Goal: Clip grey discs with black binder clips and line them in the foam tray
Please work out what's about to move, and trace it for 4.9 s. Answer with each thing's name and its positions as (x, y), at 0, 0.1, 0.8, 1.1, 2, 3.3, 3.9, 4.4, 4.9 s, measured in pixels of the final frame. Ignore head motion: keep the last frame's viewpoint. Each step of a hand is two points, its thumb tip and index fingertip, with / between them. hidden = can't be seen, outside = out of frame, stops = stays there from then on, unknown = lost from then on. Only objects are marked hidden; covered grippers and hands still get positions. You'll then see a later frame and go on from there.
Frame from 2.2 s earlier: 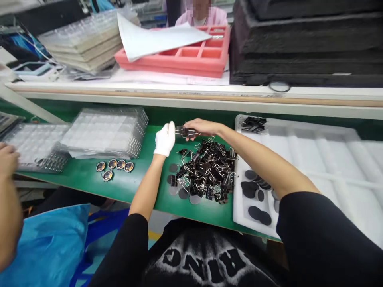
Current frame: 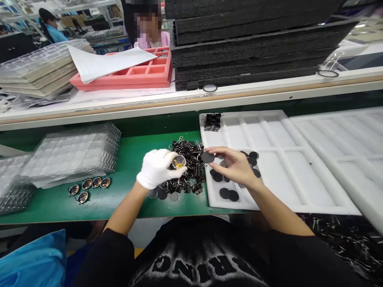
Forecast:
round metal watch case: (179, 162) (187, 163) hidden hidden hidden hidden hidden hidden hidden
grey disc: (207, 157) (205, 159) (207, 162) (200, 174) (203, 185) (186, 181) (197, 190) (203, 179) (228, 164)
black binder clip: hidden hidden (162, 156) (153, 154) (193, 178) (193, 176) (202, 187) (209, 173) (233, 163)
black binder clip: hidden hidden hidden hidden hidden (176, 185) (192, 191) (197, 186) (220, 165)
left hand: (183, 163)/(175, 157) (191, 165)/(182, 158) (159, 153)/(155, 154) (151, 151)/(154, 152) (190, 186)/(181, 193) (174, 180)/(171, 189) (186, 196)/(175, 200) (189, 191)/(180, 199) (219, 156)/(213, 172)
right hand: (210, 162)/(208, 155) (207, 163)/(205, 158) (207, 158)/(204, 161) (198, 174)/(195, 171) (203, 184)/(201, 180) (184, 184)/(184, 174) (196, 200)/(197, 189) (201, 183)/(204, 173) (227, 167)/(231, 155)

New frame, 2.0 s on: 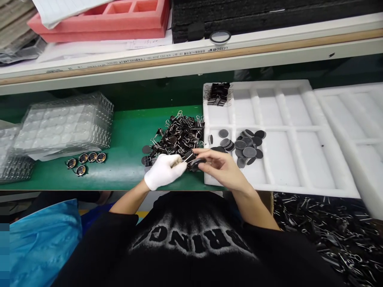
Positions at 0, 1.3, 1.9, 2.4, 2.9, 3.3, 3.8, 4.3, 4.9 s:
grey disc: (197, 163) (178, 159) (190, 169) (198, 158) (227, 142) (223, 103) (217, 106) stops
black binder clip: (189, 156) (188, 154) (196, 166) (205, 152) (234, 142) (225, 104) hidden hidden hidden
black binder clip: hidden (169, 163) (186, 169) (192, 164) (218, 143) (217, 102) hidden hidden hidden
round metal watch case: hidden hidden hidden hidden hidden hidden (104, 156) (99, 161) (125, 154)
left hand: (184, 164)/(174, 171) (167, 158)/(164, 166) (179, 174)/(167, 177) (182, 169)/(173, 176) (219, 133)/(210, 151) (212, 105)/(210, 100) (186, 100)/(183, 101) (109, 164)/(95, 158) (128, 153)/(126, 150)
right hand: (197, 163)/(196, 159) (175, 162)/(178, 152) (188, 178)/(191, 167) (195, 161)/(200, 151) (226, 146)/(233, 132) (235, 137)/(234, 131) (227, 147)/(224, 141) (226, 146)/(224, 140) (222, 142)/(221, 144)

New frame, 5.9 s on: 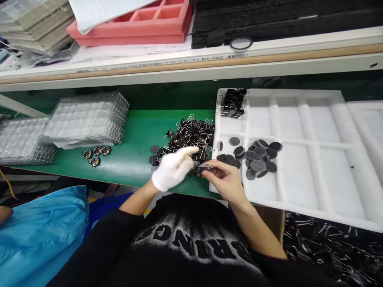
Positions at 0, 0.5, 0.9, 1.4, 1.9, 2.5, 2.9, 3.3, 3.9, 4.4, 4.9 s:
grey disc: (203, 167) (208, 169) (189, 165) (207, 159) (210, 158) (218, 163) (192, 164) (190, 168) (203, 170) (204, 179) (219, 171)
black binder clip: hidden (157, 125) (182, 163) (198, 159) (202, 161) (217, 170) (191, 171) (189, 175) (213, 170) (214, 178) (227, 160)
black binder clip: hidden hidden hidden hidden hidden (167, 130) (181, 159) (183, 168) (196, 173) (195, 182) (212, 173)
left hand: (187, 153)/(193, 145) (156, 130)/(156, 134) (180, 163)/(175, 170) (189, 163)/(181, 169) (194, 167)/(187, 172) (166, 125)/(160, 134) (180, 156)/(175, 166) (184, 173)/(169, 175) (181, 180)/(166, 179) (190, 191)/(173, 183) (222, 167)/(199, 186)
right hand: (201, 171)/(201, 165) (204, 170)/(203, 166) (189, 164)/(184, 160) (206, 158)/(203, 155) (206, 157)/(207, 160) (219, 156)/(211, 158) (190, 161)/(185, 161) (188, 168)/(182, 164) (200, 174)/(197, 171) (203, 183)/(199, 181) (223, 176)/(212, 173)

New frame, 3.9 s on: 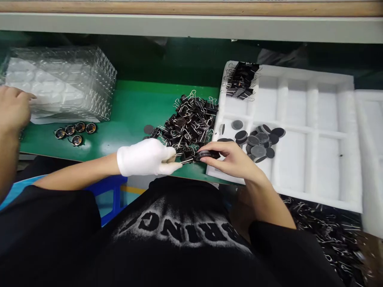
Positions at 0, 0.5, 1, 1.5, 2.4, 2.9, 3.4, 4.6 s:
grey disc: (205, 154) (207, 163) (233, 156) (259, 124) (243, 91) (240, 94) (238, 95) (236, 97)
black binder clip: (214, 155) (215, 163) (232, 143) (251, 122) (243, 95) (241, 96) (242, 97) hidden
black binder clip: (195, 157) (193, 166) (217, 157) (236, 126) (231, 102) (230, 95) (230, 95) hidden
round metal watch case: hidden hidden hidden hidden (89, 126) (89, 126) (89, 126) (120, 129)
left hand: (179, 164)/(162, 163) (188, 175)/(169, 167) (230, 151)/(200, 171) (235, 128)/(214, 135) (230, 101)/(229, 89) (222, 101)/(215, 92) (224, 100)/(219, 96) (126, 132)/(121, 120)
right hand: (200, 158)/(196, 155) (203, 168)/(198, 165) (227, 160)/(216, 158) (243, 147)/(250, 131) (238, 138)/(237, 131) (245, 106)/(248, 92) (244, 106)/(245, 99) (226, 145)/(227, 142)

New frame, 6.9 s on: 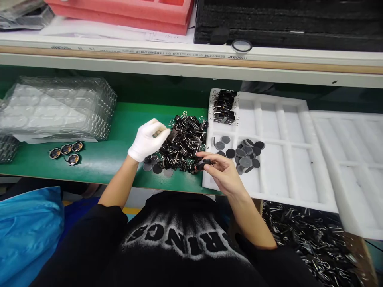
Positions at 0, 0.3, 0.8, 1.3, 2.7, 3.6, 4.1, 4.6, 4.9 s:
grey disc: (203, 163) (191, 153) (198, 150) (177, 128) (157, 124) stops
black binder clip: (172, 134) (182, 150) (189, 150) (179, 135) hidden hidden hidden hidden hidden
left hand: (168, 131)/(164, 138) (176, 141)/(174, 147) (176, 153)/(165, 156) (145, 120)/(137, 134) (144, 104)/(141, 113) (157, 151)/(155, 151) unknown
right hand: (201, 166)/(201, 161) (190, 155)/(189, 148) (194, 150)/(194, 145) (170, 130)/(171, 122) (151, 135)/(152, 124) (148, 127)/(152, 112) (158, 122)/(150, 125) (160, 128)/(157, 122) (158, 129)/(155, 120)

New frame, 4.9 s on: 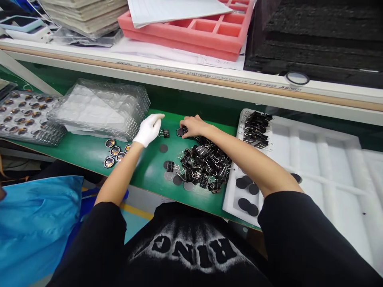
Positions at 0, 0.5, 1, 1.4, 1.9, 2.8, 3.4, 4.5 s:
grey disc: (181, 132) (175, 132) (173, 133) (173, 130) (244, 148) (254, 144) (254, 146) (255, 149)
black binder clip: hidden (180, 131) (177, 132) (177, 129) (202, 134) (258, 145) (259, 147) (260, 151)
black binder clip: (166, 133) (168, 134) (168, 134) (167, 131) (193, 135) (249, 142) (249, 145) (249, 147)
left hand: (158, 120)/(164, 118) (158, 118)/(156, 121) (160, 117)/(158, 121) (160, 114)/(167, 120) (209, 133)/(209, 137) (181, 154)/(186, 154) (174, 159)/(180, 158) (146, 156)/(134, 146)
right hand: (183, 138)/(181, 129) (177, 138)/(175, 131) (173, 138)/(172, 131) (172, 134)/(171, 130) (238, 150)/(235, 149) (259, 146)/(255, 143) (262, 152)/(264, 150) (280, 176)/(275, 175)

